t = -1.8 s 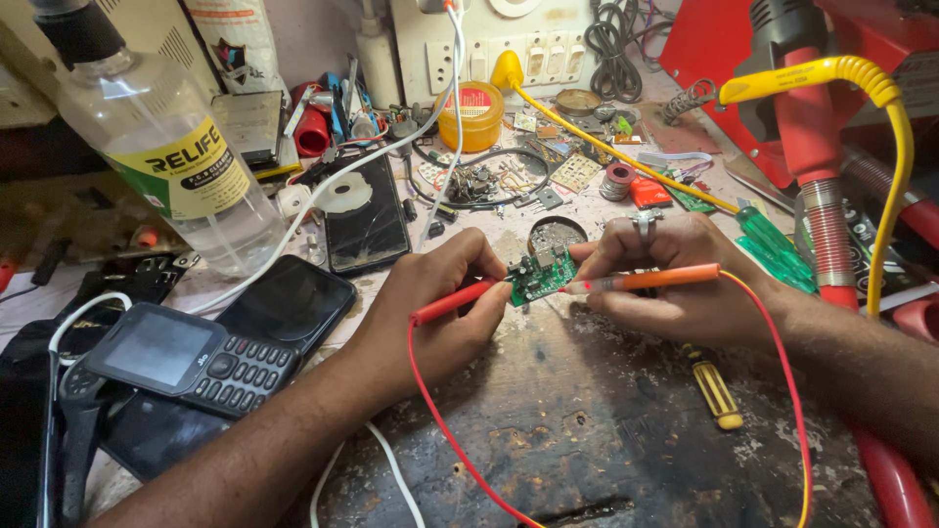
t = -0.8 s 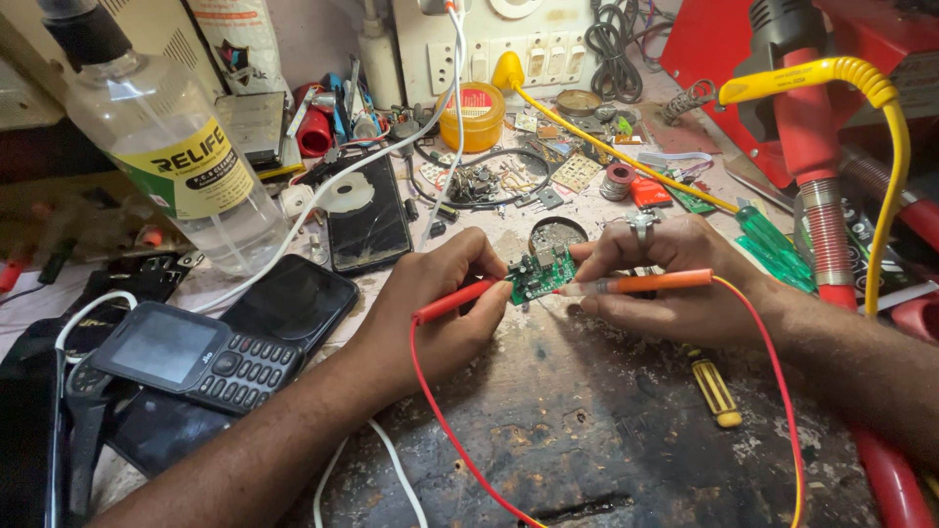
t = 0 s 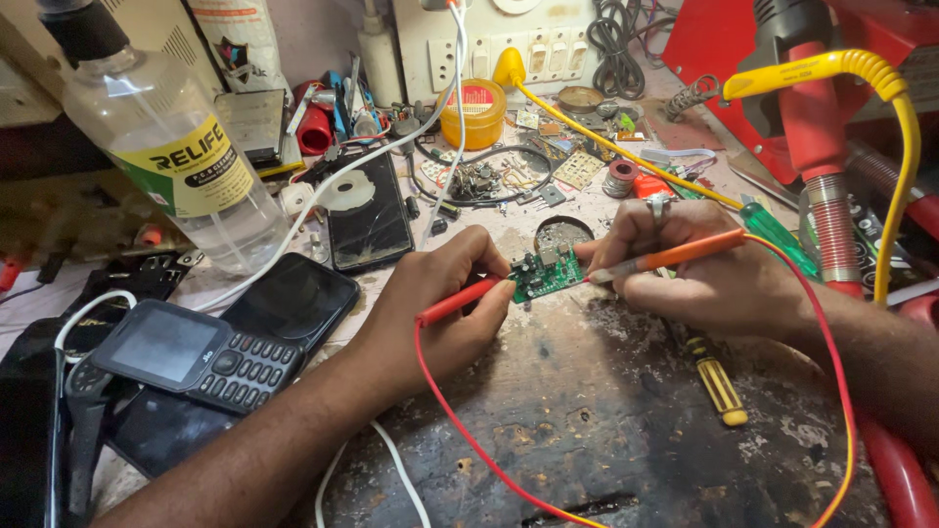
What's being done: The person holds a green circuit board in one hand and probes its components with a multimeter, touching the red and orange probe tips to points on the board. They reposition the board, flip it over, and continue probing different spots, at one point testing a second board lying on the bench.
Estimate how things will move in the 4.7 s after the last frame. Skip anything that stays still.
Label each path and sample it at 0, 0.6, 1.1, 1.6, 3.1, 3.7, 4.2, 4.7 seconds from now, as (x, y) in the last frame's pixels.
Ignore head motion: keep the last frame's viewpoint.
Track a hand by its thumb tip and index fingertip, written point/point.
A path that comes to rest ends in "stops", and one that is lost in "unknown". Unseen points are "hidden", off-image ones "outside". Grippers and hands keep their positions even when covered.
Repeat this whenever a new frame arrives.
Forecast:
small green circuit board: (546, 273) (550, 266) (551, 274) (555, 281) (526, 272) (524, 268) stops
red test probe: (459, 299) (465, 295) (468, 305) (469, 310) (439, 303) (441, 300) stops
orange test probe with indicator light: (668, 257) (664, 256) (667, 263) (678, 265) (645, 251) (642, 246) stops
left hand: (511, 290)/(495, 280) (515, 285)/(500, 275) (519, 293)/(504, 284) (521, 299)/(506, 289) (489, 292)/(475, 282) (490, 287)/(476, 276) stops
right hand: (617, 280)/(614, 279) (611, 276)/(612, 272) (615, 283)/(614, 281) (629, 285)/(623, 284) (602, 271)/(592, 274) (603, 265)/(593, 266) stops

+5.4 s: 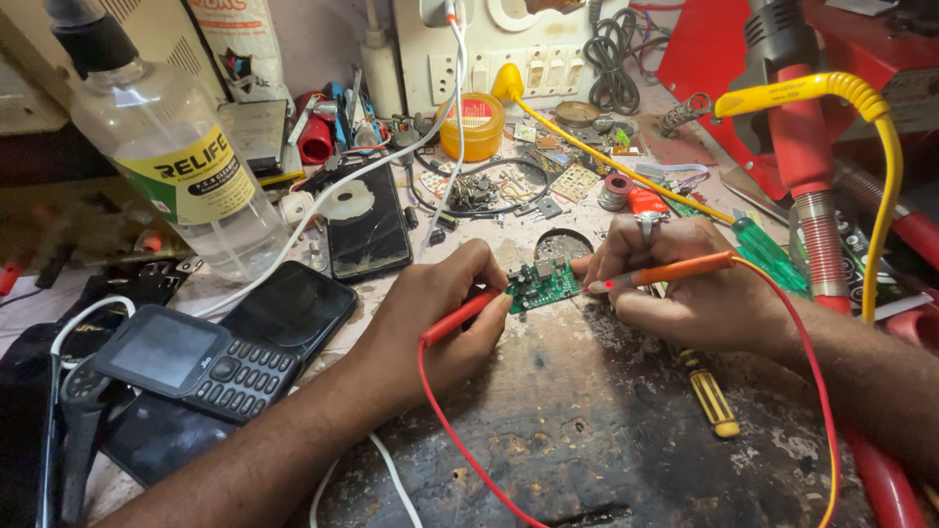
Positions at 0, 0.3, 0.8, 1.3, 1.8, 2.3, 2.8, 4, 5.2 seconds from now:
small green circuit board: (543, 283) (544, 283) (548, 281) (552, 276) (564, 274) (571, 284) (583, 267) (593, 296) (609, 297)
red test probe: (461, 315) (462, 314) (468, 314) (472, 308) (486, 304) (498, 327) (462, 272) (486, 292) (516, 306)
orange test probe with indicator light: (662, 273) (662, 272) (666, 271) (670, 270) (674, 266) (677, 300) (690, 257) (663, 294) (683, 296)
black keypad phone: (197, 362) (197, 362) (197, 362) (197, 362) (197, 362) (197, 362) (240, 351) (301, 378) (295, 372)
left hand: (508, 304)/(494, 292) (509, 301)/(495, 290) (516, 302)/(502, 289) (520, 296)/(506, 285) (531, 292)/(519, 281) (543, 302)/(530, 285) (535, 253)/(518, 249) (560, 278)/(558, 275) (594, 290)/(586, 278)
right hand: (621, 290)/(620, 288) (621, 290)/(620, 288) (624, 293)/(627, 287) (627, 289)/(628, 284) (610, 257)/(599, 235) (609, 307)/(616, 278) (616, 280)/(626, 245) (608, 345)/(625, 266) (627, 352)/(653, 266)

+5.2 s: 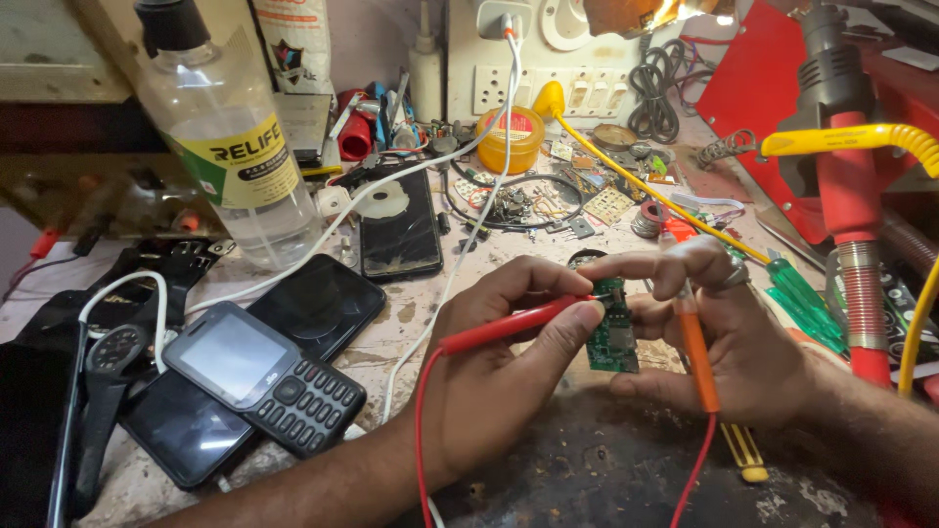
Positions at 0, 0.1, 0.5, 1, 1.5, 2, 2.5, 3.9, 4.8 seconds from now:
small green circuit board: (610, 324) (609, 324) (608, 320) (608, 316) (608, 312) (583, 309) (577, 314) stops
red test probe: (511, 324) (505, 321) (492, 313) (490, 309) (493, 308) (496, 315) (487, 306) (474, 301) (475, 312)
orange test probe with indicator light: (691, 331) (694, 338) (694, 330) (695, 334) (690, 336) (657, 328) (651, 337) (646, 334) (741, 290)
left hand: (594, 315)/(588, 301) (590, 311)/(583, 303) (575, 299)/(573, 290) (575, 298)/(572, 293) (575, 298)/(572, 291) (552, 313)/(540, 307) (546, 309)/(533, 310) (539, 307)/(525, 313) (535, 313)/(525, 313)
right hand: (626, 385)/(661, 296) (628, 384)/(659, 296) (632, 380)/(657, 294) (628, 375)/(616, 312) (636, 363)/(653, 299) (615, 325)/(635, 313) (606, 324)/(599, 293) (602, 323)/(606, 304) (667, 300)/(648, 287)

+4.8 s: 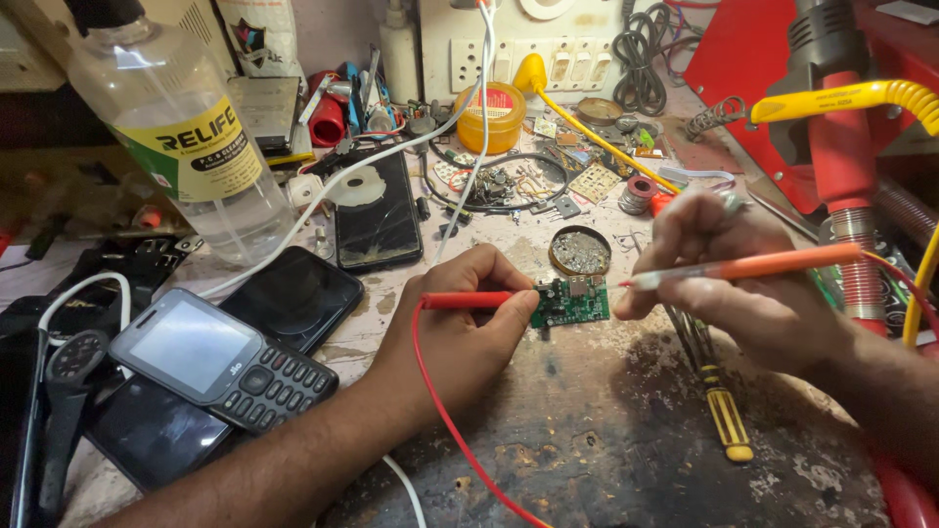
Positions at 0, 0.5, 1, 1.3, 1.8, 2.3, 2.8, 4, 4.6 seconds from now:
orange test probe with indicator light: (745, 268) (689, 300) (679, 304) (679, 302) (678, 309) (677, 312) (676, 318) stops
right hand: (668, 282)/(648, 269) (627, 322)/(632, 314) (630, 325)/(629, 317) (626, 321)/(624, 315) (631, 330)/(622, 317) (628, 334)/(619, 320) stops

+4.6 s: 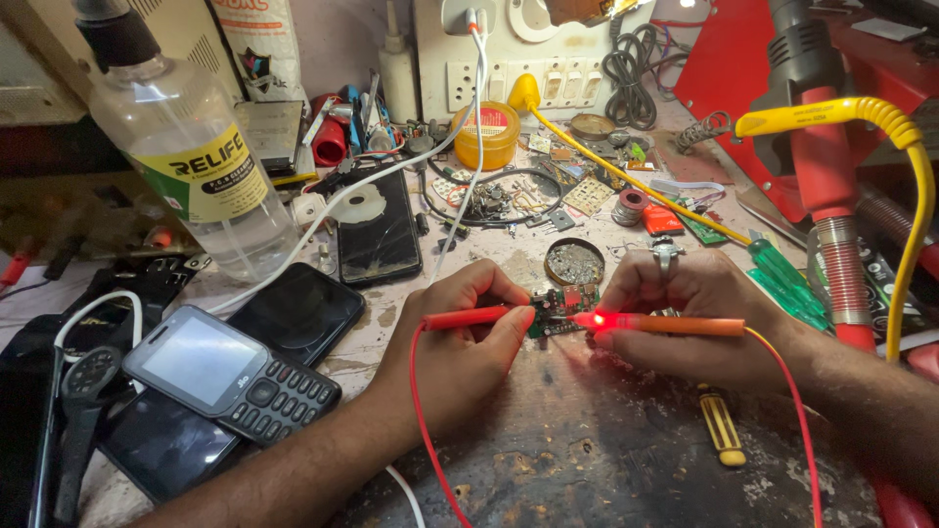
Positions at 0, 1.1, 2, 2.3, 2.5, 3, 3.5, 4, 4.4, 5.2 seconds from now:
orange test probe with indicator light: (662, 324) (677, 331) (674, 329) (677, 331) (676, 332) (675, 331) (673, 333) (671, 334) (676, 336) (727, 249)
right hand: (615, 342)/(615, 330) (621, 346)/(633, 336) (621, 344)/(636, 333) (623, 349)/(633, 335) (621, 349)/(633, 334) (617, 346)/(628, 332) (621, 349)/(631, 333) (616, 350)/(625, 335) (621, 351)/(635, 339) (675, 245)/(684, 214)

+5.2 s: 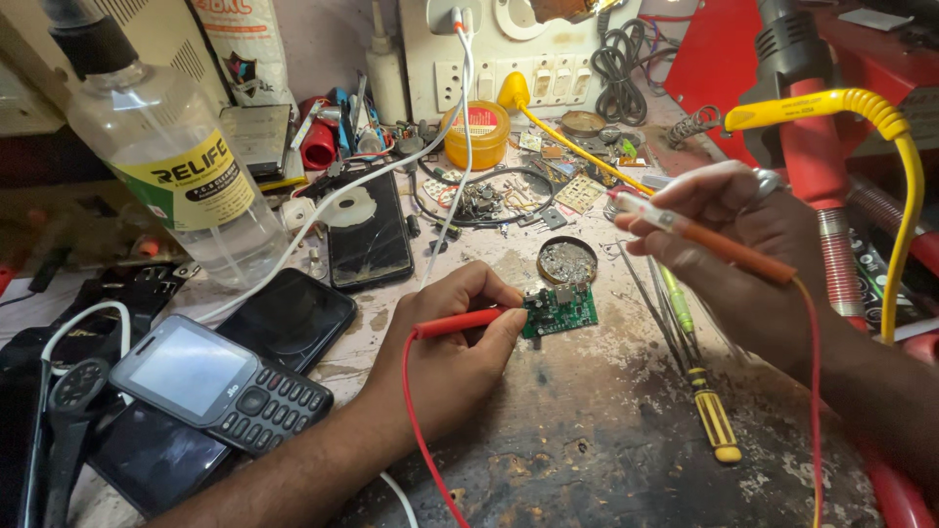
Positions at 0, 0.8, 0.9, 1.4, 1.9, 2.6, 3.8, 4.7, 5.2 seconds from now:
orange test probe with indicator light: (704, 238) (704, 240) (711, 244) (675, 318) (668, 320) (670, 324) (673, 325) (682, 321) (674, 322)
left hand: (519, 316)/(511, 312) (528, 326)/(520, 323) stops
right hand: (655, 235)/(663, 204) (658, 241)/(648, 223) (656, 249)/(646, 228) (635, 344)/(613, 328) (626, 346)/(610, 327) (627, 350)/(607, 326) (636, 348)/(612, 329) (640, 346)/(624, 326) (632, 345)/(615, 328)

